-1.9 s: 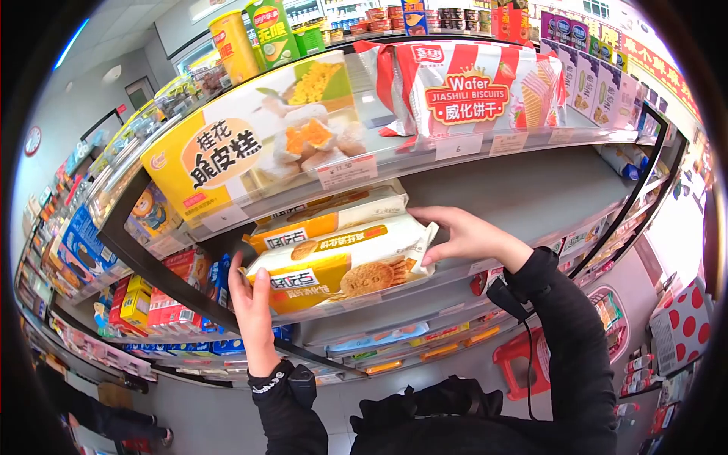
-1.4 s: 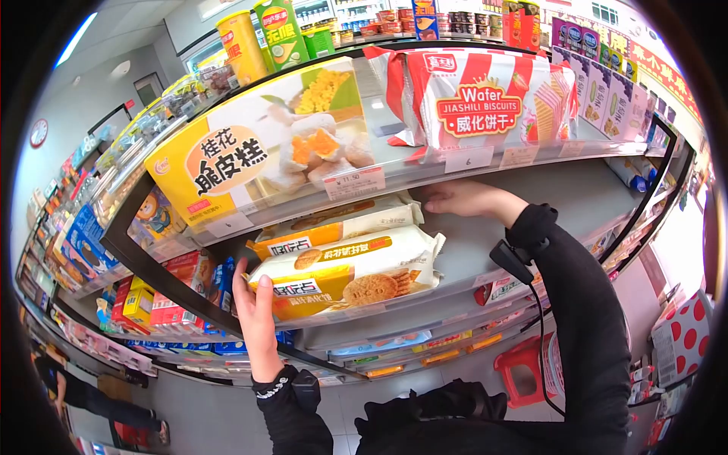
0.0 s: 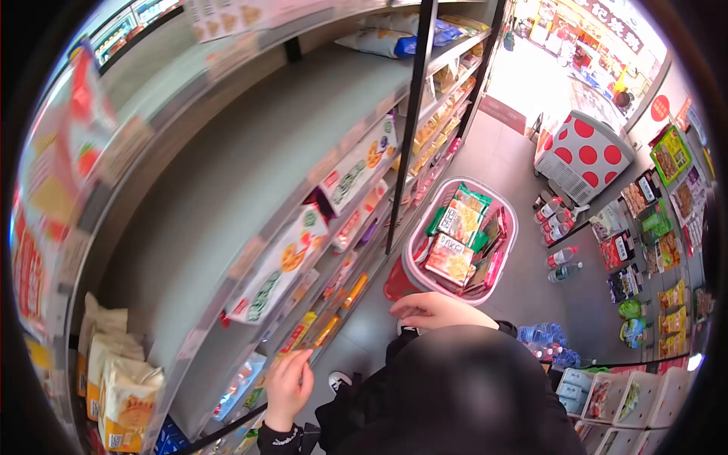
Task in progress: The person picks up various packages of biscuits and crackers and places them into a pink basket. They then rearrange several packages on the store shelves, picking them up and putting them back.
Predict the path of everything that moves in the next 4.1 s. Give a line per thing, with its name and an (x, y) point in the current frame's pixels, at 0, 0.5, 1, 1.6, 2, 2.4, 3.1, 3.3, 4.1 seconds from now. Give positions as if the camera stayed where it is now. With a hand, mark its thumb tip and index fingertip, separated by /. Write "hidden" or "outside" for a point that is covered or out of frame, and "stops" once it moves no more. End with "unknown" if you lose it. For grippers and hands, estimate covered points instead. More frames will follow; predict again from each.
white and red strawberry biscuit pack: (279, 264) (279, 264) (279, 264) (290, 267) (283, 276) (304, 307) (176, 212) (179, 223) (170, 223)
left hand: (306, 366)/(307, 353) (403, 290)/(403, 277) (265, 331)/(240, 333) (249, 316)/(243, 318) (250, 335)/(235, 330) (277, 383)/(245, 374) (128, 276)/(129, 266) (133, 279)/(137, 274) (255, 340)/(244, 321)
right hand: (408, 323)/(395, 312) (453, 267)/(443, 263) (367, 251)/(346, 229) (321, 230)/(319, 222) (323, 236)/(329, 231) (356, 252)/(337, 237) (214, 150)/(229, 153) (205, 160)/(221, 165) (309, 249)/(299, 237)

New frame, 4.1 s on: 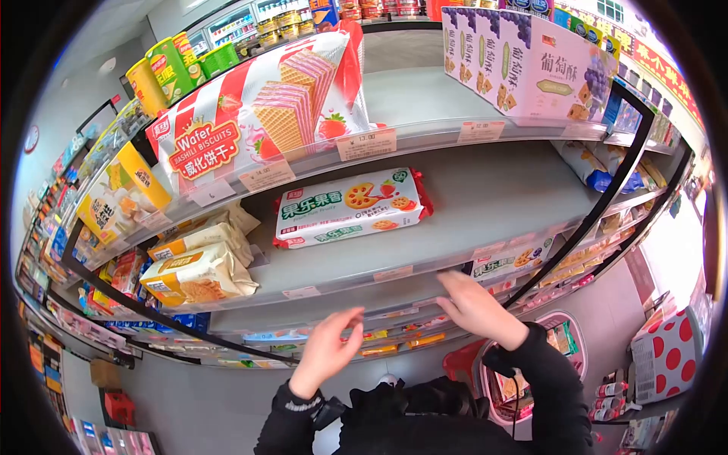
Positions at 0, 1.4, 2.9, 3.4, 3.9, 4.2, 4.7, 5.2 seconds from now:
white and red strawberry biscuit pack: hidden (367, 341) (338, 241) stops
white and purple blueberry biscuit pack: (513, 259) (513, 259) (514, 259) (511, 258) (509, 265) (487, 307) (555, 237) (515, 178)
left hand: (352, 327)/(357, 310) (300, 378)/(292, 360) (448, 316)/(446, 296) (477, 276)/(465, 258) (473, 276)/(461, 262) (440, 320)/(434, 312) (509, 287)/(477, 231) (491, 189)/(473, 172)
right hand: (439, 300)/(437, 286) (443, 374)/(443, 333) (534, 275)/(547, 257) (535, 263)/(551, 242) (535, 268)/(550, 244) (530, 315)/(539, 288) (603, 240)/(613, 206) (556, 174)/(553, 160)

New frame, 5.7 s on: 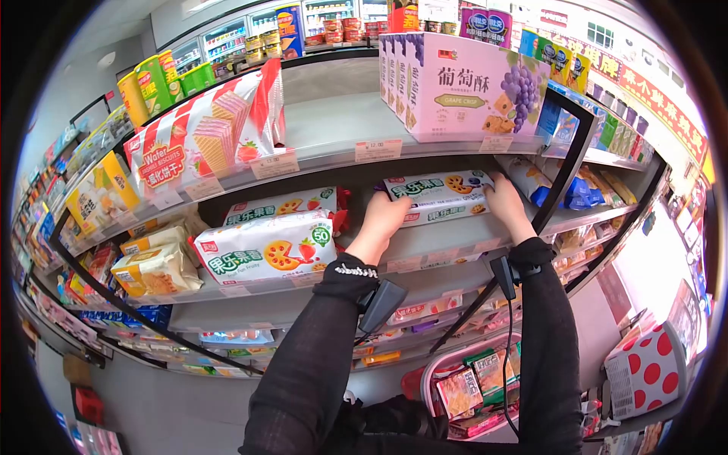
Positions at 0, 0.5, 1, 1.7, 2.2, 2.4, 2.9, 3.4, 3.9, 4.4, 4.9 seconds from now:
white and purple blueberry biscuit pack: (438, 196) (432, 181) stops
white and purple blueberry biscuit pack: hidden hidden hidden (428, 314) (470, 240) (459, 208) (459, 218) (453, 218) stops
left hand: (408, 199)/(407, 202) (408, 310)/(408, 300) (400, 266)/(398, 258) (381, 330)/(381, 328) (400, 275)/(395, 246) (399, 248)/(394, 214) (410, 266)/(403, 230) (425, 361)/(433, 354) (433, 388)/(436, 384) (452, 381)/(451, 380) (448, 384)/(447, 385)
right hand: (487, 189)/(490, 177) (471, 279)/(473, 263) (473, 248)/(475, 238) (483, 306)/(487, 301) (538, 247)/(548, 228) (518, 221)/(528, 200) (511, 237)/(524, 210) (504, 361)/(506, 354) (478, 402)/(485, 394) (473, 406)/(482, 398) (471, 405)/(478, 405)

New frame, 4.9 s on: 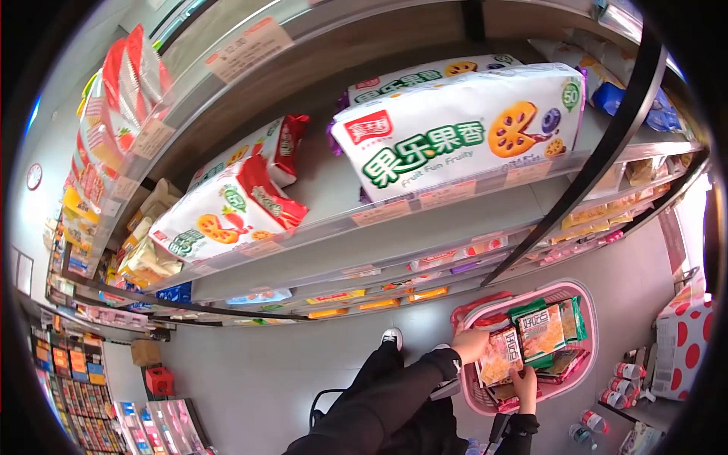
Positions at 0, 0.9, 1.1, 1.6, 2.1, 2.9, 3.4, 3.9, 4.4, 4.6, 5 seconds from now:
red cracker packets: (499, 356) (511, 358) (512, 356) (502, 356) (493, 364) (492, 363) (495, 365) (450, 351) (253, 333) (221, 321) (202, 282)
left hand: (485, 347)/(484, 347) (494, 344)/(489, 338) (491, 348)/(489, 340) (483, 346)/(479, 342) (476, 354)/(471, 350) (475, 354)/(469, 351) (476, 359)/(473, 352) (412, 353)/(427, 335) (231, 343)/(236, 329) (205, 333)/(208, 323) (187, 282)/(189, 276)
right hand: (510, 371)/(519, 370) (536, 364)/(538, 364) (541, 359)/(544, 355) (533, 356)/(533, 355) (521, 366)/(522, 369) (518, 368)/(518, 369) (523, 368)/(522, 366) (495, 375)/(503, 340) (271, 356)/(281, 317) (231, 340)/(241, 303) (203, 288)/(207, 269)

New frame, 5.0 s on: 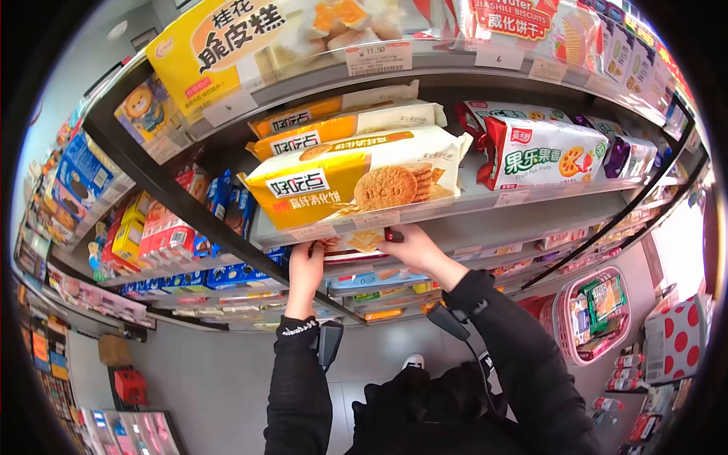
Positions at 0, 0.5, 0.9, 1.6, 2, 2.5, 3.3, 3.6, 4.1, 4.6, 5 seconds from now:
red cracker packets: (354, 243) (347, 236) (341, 230) (341, 230) (341, 230) (341, 230) hidden hidden hidden hidden hidden
red cracker packets: hidden hidden hidden hidden (592, 348) (589, 348) (624, 297) (571, 287) (419, 273) (357, 238) (357, 234)
left hand: (321, 244)/(321, 236) (316, 228)/(317, 220) (338, 267)/(330, 247) (506, 302)/(509, 297) (577, 300)/(577, 298) (581, 302)/(581, 300) (608, 283)/(607, 290) (554, 277)/(555, 275) (390, 284)/(396, 278) (323, 224)/(322, 217) (315, 220)/(314, 211)
right hand: (379, 247)/(379, 224) (351, 214)/(350, 196) (394, 269)/(387, 248) (591, 340)/(593, 333) (599, 347)/(597, 343) (596, 345)/(593, 346) (648, 306)/(647, 297) (606, 289)/(608, 265) (462, 278)/(450, 267) (389, 207)/(387, 200) (372, 198)/(372, 184)

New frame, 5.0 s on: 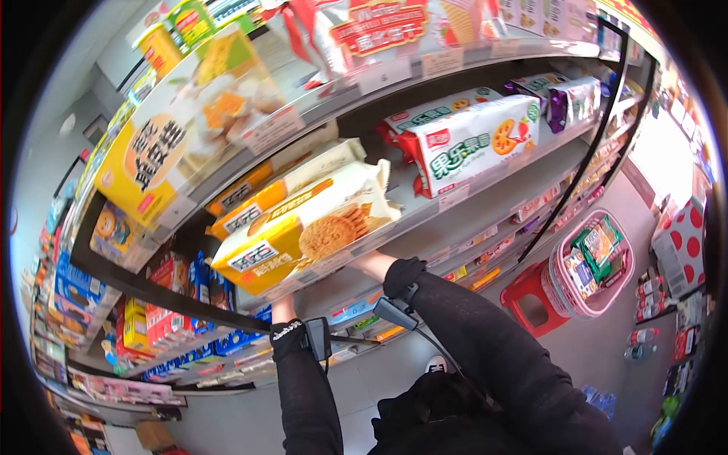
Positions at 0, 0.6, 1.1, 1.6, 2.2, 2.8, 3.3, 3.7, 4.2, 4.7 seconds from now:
red cracker packet: (618, 265) (618, 265) (618, 265) (619, 262) (630, 256) (571, 222) (393, 297) (324, 291) (314, 293) (313, 295)
left hand: (292, 270)/(289, 262) (313, 286)/(298, 276) (517, 275)/(519, 269) (573, 263)/(573, 260) (579, 259)/(579, 256) (566, 237)/(556, 226) (373, 324)/(370, 310) (304, 306)/(291, 292) (301, 307)/(273, 295) (310, 322)/(275, 312)
right hand: (329, 239)/(326, 226) (373, 279)/(366, 266) (598, 255)/(597, 254) (616, 265)/(624, 267) (639, 258)/(640, 257) (602, 231)/(590, 204) (432, 292)/(421, 275) (355, 289)/(350, 268) (345, 293)/(344, 266) (368, 299)/(357, 275)

